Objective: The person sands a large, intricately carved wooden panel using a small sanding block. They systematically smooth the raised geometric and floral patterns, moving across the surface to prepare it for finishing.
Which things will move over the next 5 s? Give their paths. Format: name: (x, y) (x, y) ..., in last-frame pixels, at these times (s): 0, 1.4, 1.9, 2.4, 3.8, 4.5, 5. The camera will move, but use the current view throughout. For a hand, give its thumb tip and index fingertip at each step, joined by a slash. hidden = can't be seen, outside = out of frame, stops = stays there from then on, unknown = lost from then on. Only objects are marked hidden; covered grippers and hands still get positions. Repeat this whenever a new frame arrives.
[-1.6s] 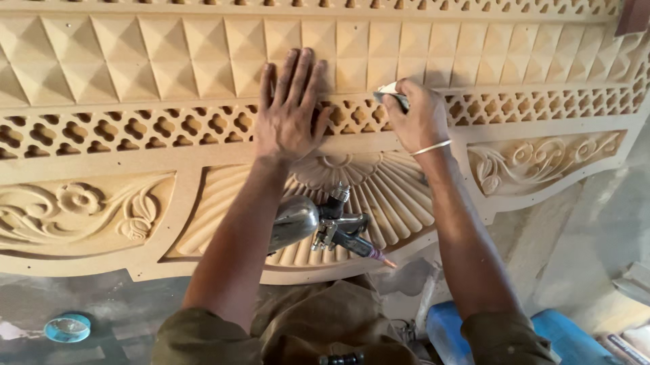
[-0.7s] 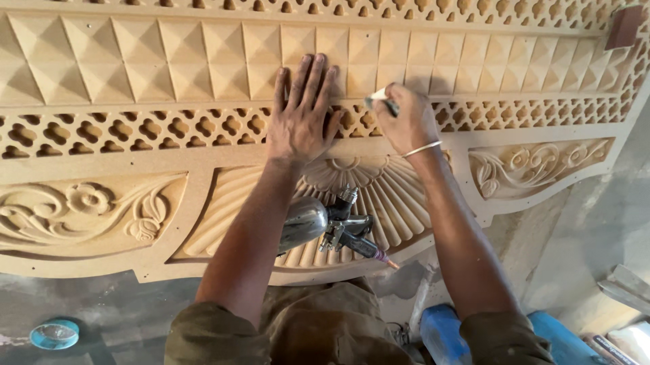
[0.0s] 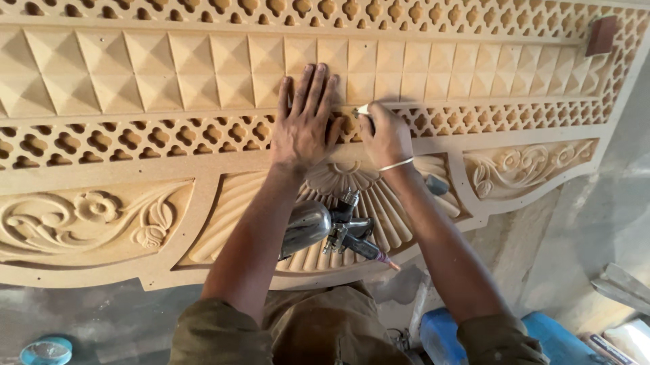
small folded white and grey sandpaper pad: (364, 113) (342, 106) (334, 129) (332, 133) (327, 142) (313, 133) (305, 140)
left hand: (343, 116)/(331, 75) (294, 133)/(286, 90) (292, 134)/(287, 91) (288, 134)/(293, 91) (285, 148)/(278, 102) (246, 161)/(253, 123) (249, 151)/(249, 120)
right hand: (368, 108)/(374, 107) (333, 116)/(340, 115) (319, 125)/(325, 120) (316, 134)/(324, 133) (321, 142)/(328, 140) (312, 139)/(323, 132) (302, 139)/(308, 136)

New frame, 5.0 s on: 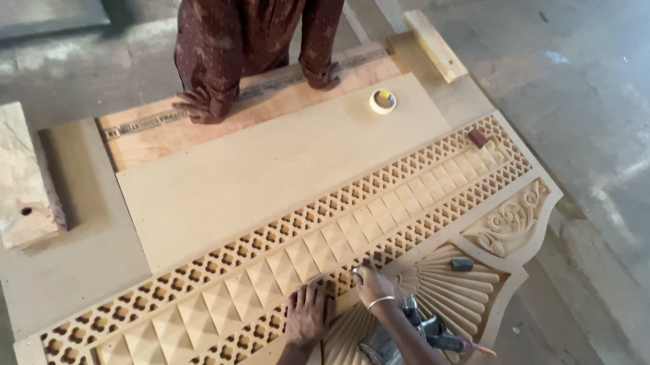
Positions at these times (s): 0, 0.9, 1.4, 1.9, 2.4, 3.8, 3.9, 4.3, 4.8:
small folded white and grey sandpaper pad: (356, 273) (361, 271) (365, 270) (367, 277) (347, 284) (351, 270) (350, 276) (341, 277) (340, 275)
left hand: (333, 299)/(322, 280) (333, 302)/(326, 291) (334, 298)/(326, 288) (341, 301)/(332, 287) (301, 315)/(277, 303) (305, 317)/(284, 305) (307, 320)/(284, 307) (301, 313)/(279, 301) (301, 312)/(279, 300)
right hand: (355, 273)/(357, 269) (361, 276)/(361, 274) (367, 275)/(368, 271) (369, 281)/(367, 265) (344, 293)/(349, 284) (356, 281)/(351, 275) (354, 281)/(353, 275) (348, 277)/(346, 274) (353, 274)/(347, 273)

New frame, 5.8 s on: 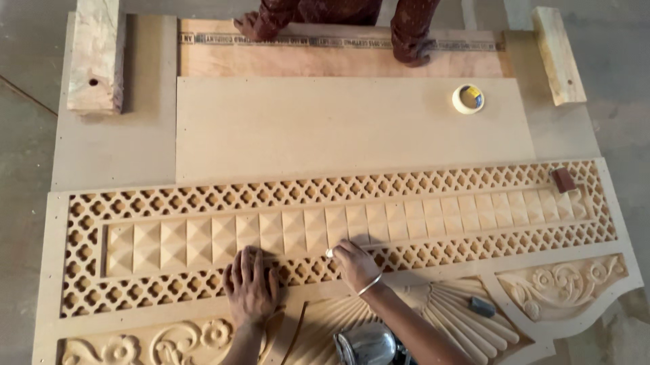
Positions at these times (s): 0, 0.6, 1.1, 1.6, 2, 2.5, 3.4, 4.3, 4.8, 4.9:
small folded white and grey sandpaper pad: (330, 253) (328, 254) (348, 253) (347, 254) (356, 254) (361, 254) (346, 260) (263, 286) (294, 279) (280, 280)
left hand: (272, 269)/(257, 249) (275, 269)/(261, 247) (275, 268)/(261, 247) (276, 270)/(261, 250) (278, 273)/(265, 253) (278, 278)/(264, 257) (268, 287)/(252, 262) (233, 306)/(225, 275) (229, 299)/(220, 269) (230, 298)/(221, 270)
right hand: (338, 259)/(336, 254) (339, 257)/(339, 254) (348, 255)/(348, 252) (359, 257)/(354, 250) (357, 258)/(361, 253) (348, 262)/(358, 262) (345, 261)/(352, 258) (262, 285)/(268, 277) (282, 282)/(290, 279) (283, 282)/(290, 277)

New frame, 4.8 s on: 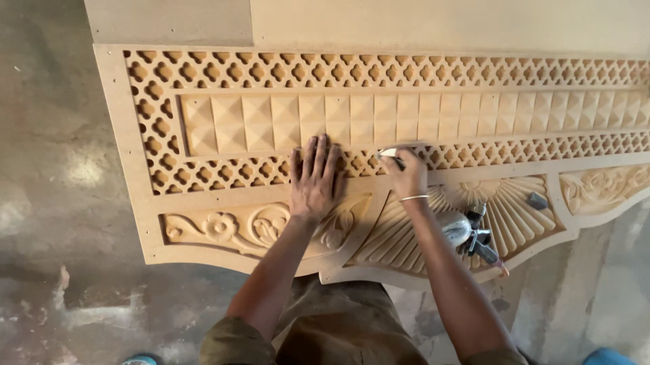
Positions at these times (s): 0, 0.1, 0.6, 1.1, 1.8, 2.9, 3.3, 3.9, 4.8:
small folded white and grey sandpaper pad: (390, 155) (375, 156) (383, 154) (380, 157) (375, 154) (367, 157) (364, 167) (372, 164) (349, 170)
left hand: (341, 171)/(332, 140) (341, 170)/(332, 140) (341, 169)/(332, 139) (342, 169)/(334, 139) (342, 168)/(334, 138) (338, 166)/(333, 135) (337, 166)/(331, 136) (339, 167)/(331, 136) (306, 179)/(293, 148)
right hand: (378, 158)/(385, 155) (379, 158)/(385, 153) (376, 154)/(383, 153) (363, 167)/(368, 164) (360, 160)/(362, 162) (369, 157)/(373, 155) (370, 170)/(371, 167) (374, 167)/(371, 167) (358, 171)/(357, 167)

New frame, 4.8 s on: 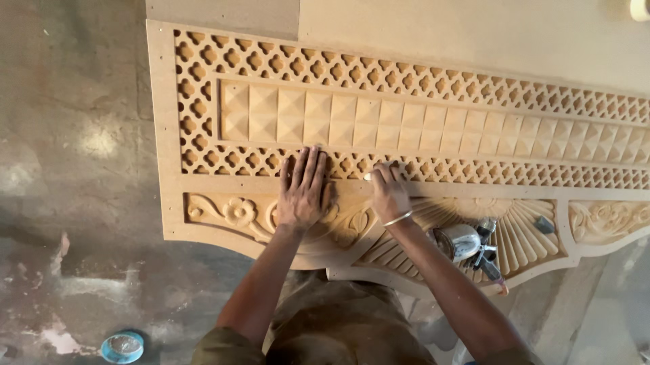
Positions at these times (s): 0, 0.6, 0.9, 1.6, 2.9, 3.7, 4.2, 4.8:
small folded white and grey sandpaper pad: (369, 176) (354, 176) (352, 176) (341, 173) (420, 180) (457, 104) (436, 62) (428, 59)
left hand: (328, 183)/(319, 151) (325, 183)/(316, 152) (328, 182)/(317, 152) (315, 180)/(300, 153) (410, 188)/(410, 181) (401, 105)/(402, 68) (417, 94)/(404, 69) (408, 97)/(403, 68)
right hand: (377, 178)/(377, 174) (359, 182)/(353, 175) (358, 174)/(354, 172) (348, 175)/(345, 172) (416, 185)/(420, 178) (454, 114)/(460, 107) (439, 67)/(445, 67) (431, 57)/(436, 57)

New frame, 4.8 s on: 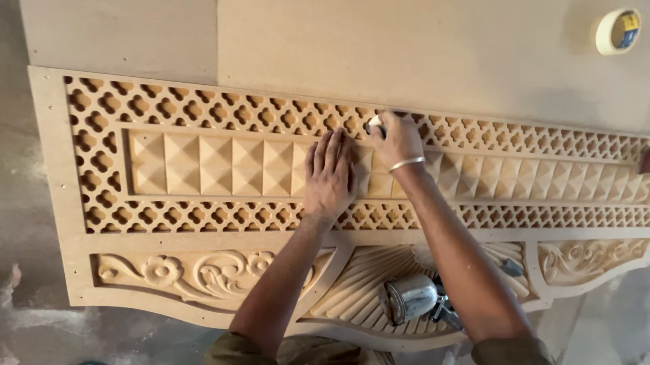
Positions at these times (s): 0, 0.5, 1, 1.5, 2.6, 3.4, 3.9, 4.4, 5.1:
small folded white and grey sandpaper pad: (375, 124) (373, 113) (371, 108) (342, 128) (366, 105) (352, 116) (358, 128) (355, 132) (326, 116)
left hand: (349, 165)/(344, 134) (352, 163)/(341, 132) (349, 160)/(344, 136) (312, 149)/(287, 114) (309, 147)/(282, 113) (312, 145)/(285, 112) (315, 146)/(299, 111) (275, 153)/(249, 117) (269, 149)/(250, 114)
right hand: (378, 122)/(384, 122) (370, 120)/(375, 121) (360, 120)/(365, 121) (347, 128)/(357, 127) (350, 114)/(360, 111) (353, 122)/(365, 117) (360, 136)/(365, 125) (356, 142)/(359, 130) (323, 130)/(323, 126)

